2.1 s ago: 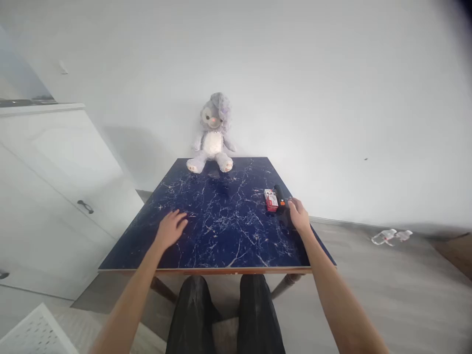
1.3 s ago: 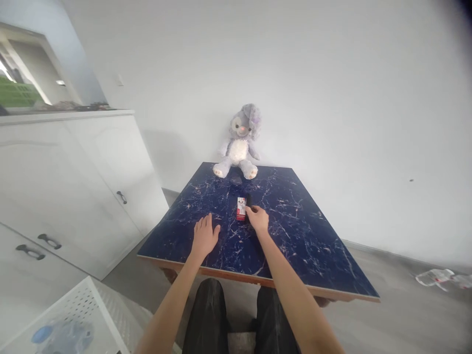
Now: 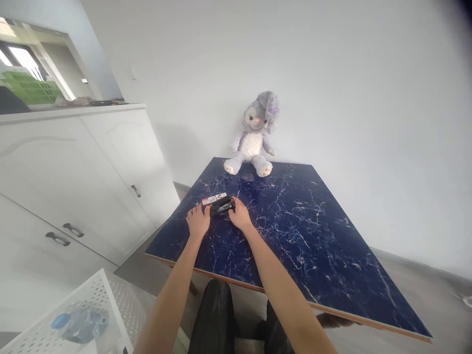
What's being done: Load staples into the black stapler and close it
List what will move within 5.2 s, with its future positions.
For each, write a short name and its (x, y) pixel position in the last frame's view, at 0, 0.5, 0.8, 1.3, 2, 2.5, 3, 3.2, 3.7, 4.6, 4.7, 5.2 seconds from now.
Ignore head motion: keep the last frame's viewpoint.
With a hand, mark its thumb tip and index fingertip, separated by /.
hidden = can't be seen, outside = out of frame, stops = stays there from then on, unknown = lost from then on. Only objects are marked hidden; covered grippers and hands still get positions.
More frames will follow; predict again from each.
small red and white staple box: (208, 202) (208, 201) (208, 201) (208, 201) (204, 199) (208, 198) (223, 213) (227, 216) (227, 212) (230, 210) stops
left hand: (207, 207)/(202, 204) (207, 207)/(200, 201) (207, 207)/(201, 201) (202, 203)/(201, 196) (199, 200)/(197, 197) (201, 200)/(200, 196) (217, 211)/(218, 209) (221, 213)/(222, 210) (221, 211)/(221, 208) (220, 210)/(222, 207) (220, 211)/(221, 207) (223, 215)/(225, 211)
right hand: (232, 210)/(231, 197) (231, 211)/(230, 197) (231, 210)/(232, 197) (235, 210)/(233, 203) (240, 201)/(237, 198) (248, 203)/(246, 200) (248, 202)/(248, 200) (249, 202)/(247, 201) (237, 209)/(236, 209) (240, 207)/(239, 207) (241, 206)/(239, 206) (236, 209)/(234, 207)

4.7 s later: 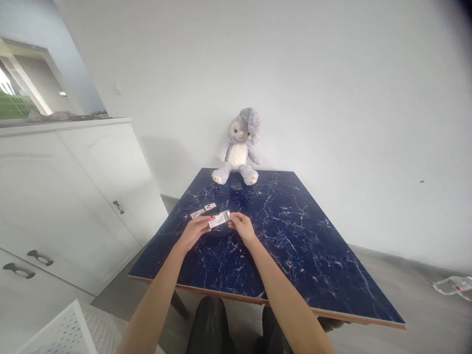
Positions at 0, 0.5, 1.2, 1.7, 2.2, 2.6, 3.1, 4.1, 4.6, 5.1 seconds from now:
white staple box with stapler picture: (210, 206) (210, 206) (210, 206) (210, 206) (210, 206) (210, 206) (210, 206) (219, 205) (223, 202) (229, 203)
small red and white staple box: (218, 220) (219, 224) (185, 217) hidden hidden hidden (197, 227) stops
small red and white staple box: (198, 213) (198, 213) (198, 213) (198, 213) (198, 213) (198, 213) (184, 213) (207, 208) (209, 217) (209, 216)
left hand: (209, 222)/(211, 218) (213, 226)/(215, 222) (180, 214)/(188, 211) (203, 225)/(202, 216) (204, 224)/(202, 214) (193, 215)/(196, 216) (181, 215)/(180, 212) (211, 210)/(217, 212) (199, 207)/(203, 207) (207, 212)/(209, 210)
right hand: (230, 215)/(229, 216) (225, 219)/(223, 217) (229, 218)/(233, 208) (222, 224)/(225, 206) (218, 228)/(221, 206) (222, 223)/(222, 206) (222, 223)/(221, 207) (232, 214)/(224, 204) (230, 212)/(223, 205) (231, 210)/(228, 203)

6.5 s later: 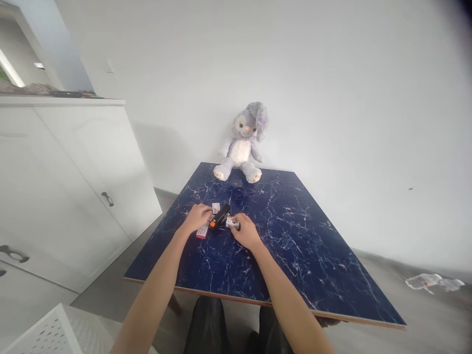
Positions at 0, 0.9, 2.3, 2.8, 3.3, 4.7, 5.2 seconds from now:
black stapler with orange button: (221, 216) (221, 216) (239, 231) (246, 231) stops
white staple box with stapler picture: (232, 222) (229, 222) (242, 254) stops
small red and white staple box: (202, 231) (202, 231) (202, 231) hidden hidden (221, 245) (257, 255)
left hand: (209, 212)/(214, 212) (211, 213)/(219, 208) (220, 225)/(225, 223) (229, 233)/(234, 229) (222, 233)/(233, 229) (217, 246)/(216, 240) (238, 251)/(242, 238)
right hand: (236, 227)/(233, 222) (237, 224)/(229, 220) (251, 238)/(246, 228) (252, 236)/(258, 237) (256, 236)/(256, 234) (283, 238)/(277, 236) (252, 258)/(250, 243)

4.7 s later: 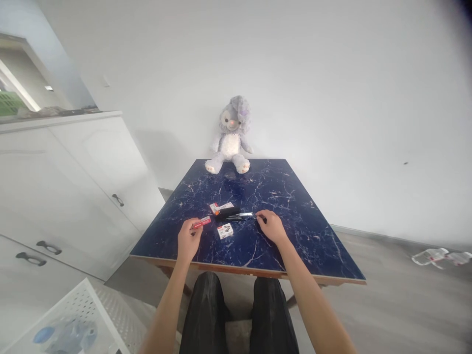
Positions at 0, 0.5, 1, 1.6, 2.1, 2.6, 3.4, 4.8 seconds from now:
small red and white staple box: (201, 223) (227, 227) (226, 226) (219, 221) (219, 227) (221, 225) (221, 227) (218, 222)
left hand: (201, 226)/(201, 222) (216, 228)/(220, 218) (220, 226)/(218, 224) (212, 223)/(211, 220) (215, 224)/(215, 220) (215, 224)/(217, 221) (215, 224)/(216, 221) (211, 223)/(212, 220)
right hand: (260, 216)/(256, 216) (228, 232)/(226, 220) (230, 233)/(228, 219) (232, 231)/(229, 225) (235, 230)/(232, 227) (235, 227)/(232, 227) (235, 227)/(232, 226) (244, 219)/(245, 216)

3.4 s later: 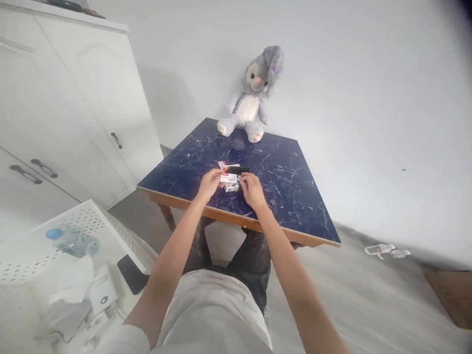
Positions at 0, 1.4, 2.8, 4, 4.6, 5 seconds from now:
small red and white staple box: (229, 179) (226, 174) (233, 180) (228, 172) (231, 175) (222, 172)
right hand: (243, 181)/(240, 181) (254, 175)/(254, 174) (246, 181)/(244, 176) (251, 171)/(243, 176) (241, 173)/(237, 180) (256, 171)/(254, 174)

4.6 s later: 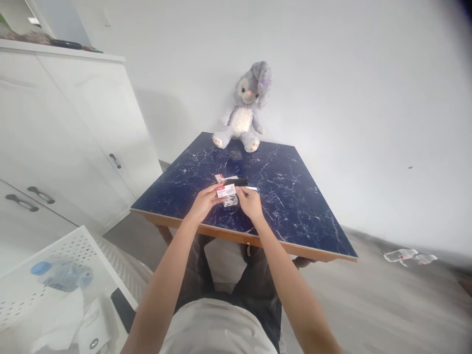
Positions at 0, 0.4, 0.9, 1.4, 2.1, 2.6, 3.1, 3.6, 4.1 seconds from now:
small red and white staple box: (226, 191) (218, 187) (217, 177) (216, 167) stops
silver strip of staples: hidden (253, 185) (266, 179) (264, 178) (252, 183) (250, 185) (249, 185) hidden hidden
left hand: (219, 189)/(223, 185) (215, 190)/(213, 184) (220, 180)/(221, 175) (226, 177)/(229, 176) (233, 185)/(229, 181) (236, 185)/(229, 183) (236, 184)/(229, 183) (235, 185)/(229, 183) (232, 189)/(227, 184)
right hand: (238, 188)/(234, 195) (254, 183)/(251, 187) (264, 181)/(266, 179) (261, 179)/(263, 178) (254, 187)/(254, 185) (253, 187)/(252, 187) (252, 187)/(251, 187) (253, 187)/(253, 186) (246, 194)/(248, 171)

